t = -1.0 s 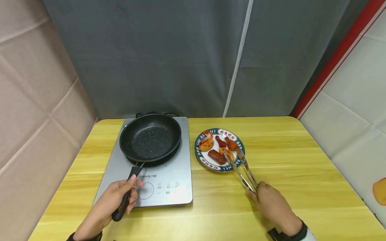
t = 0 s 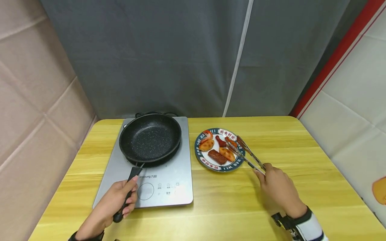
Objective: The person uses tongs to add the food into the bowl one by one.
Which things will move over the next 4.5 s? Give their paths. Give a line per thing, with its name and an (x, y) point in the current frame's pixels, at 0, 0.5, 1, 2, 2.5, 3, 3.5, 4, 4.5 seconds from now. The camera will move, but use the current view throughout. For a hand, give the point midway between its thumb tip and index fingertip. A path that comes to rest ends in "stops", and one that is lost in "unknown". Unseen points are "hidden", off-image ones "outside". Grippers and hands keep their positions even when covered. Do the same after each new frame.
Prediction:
metal tongs: (248, 157) (247, 156) (246, 154) (245, 153) (244, 151) (245, 148) (231, 135) (196, 129) (178, 126)
orange chicken drumstick: (231, 143) (231, 143) (231, 143) (231, 143) (231, 142) (232, 141) (214, 127) (178, 124) (162, 124)
right hand: (261, 170) (259, 169) (258, 167) (255, 164) (256, 163) (258, 159) (244, 146) (210, 140) (189, 134)

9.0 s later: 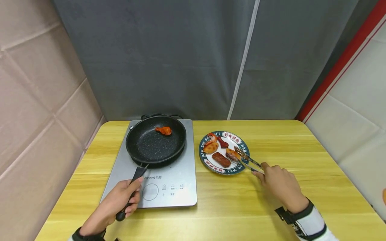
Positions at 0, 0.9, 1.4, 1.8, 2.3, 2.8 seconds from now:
metal tongs: (247, 161) (246, 160) (243, 153) (232, 145) (199, 137) (174, 136)
golden chicken wing: (233, 155) (233, 154) (229, 146) (214, 138) (181, 132) (159, 134)
right hand: (260, 174) (260, 174) (258, 165) (244, 156) (212, 148) (188, 145)

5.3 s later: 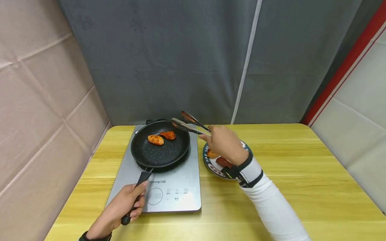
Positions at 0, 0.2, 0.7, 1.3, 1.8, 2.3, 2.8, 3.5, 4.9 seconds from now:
metal tongs: (193, 127) (208, 132) (235, 145) (239, 151) (240, 151) (242, 152) (237, 148) (199, 142) (182, 142)
dark red chicken drumstick: hidden hidden (226, 149) (226, 149) (227, 147) (228, 145) (221, 141) (182, 137) (171, 142)
right hand: (204, 137) (220, 144) (245, 156) (249, 163) (250, 163) (252, 163) (247, 159) (212, 151) (194, 148)

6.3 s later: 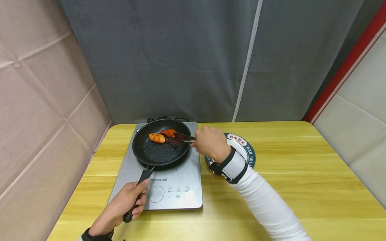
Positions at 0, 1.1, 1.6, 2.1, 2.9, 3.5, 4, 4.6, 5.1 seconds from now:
metal tongs: (183, 139) (238, 160) (243, 168) (241, 167) (237, 156) (201, 142) (176, 144) (163, 143) (162, 143)
brown rectangular piece of meat: (227, 162) (227, 162) (227, 162) (227, 160) (222, 149) (184, 138) (163, 141) (151, 144) (151, 144)
right hand: (196, 144) (251, 173) (255, 180) (254, 181) (251, 169) (212, 154) (189, 154) (173, 151) (172, 151)

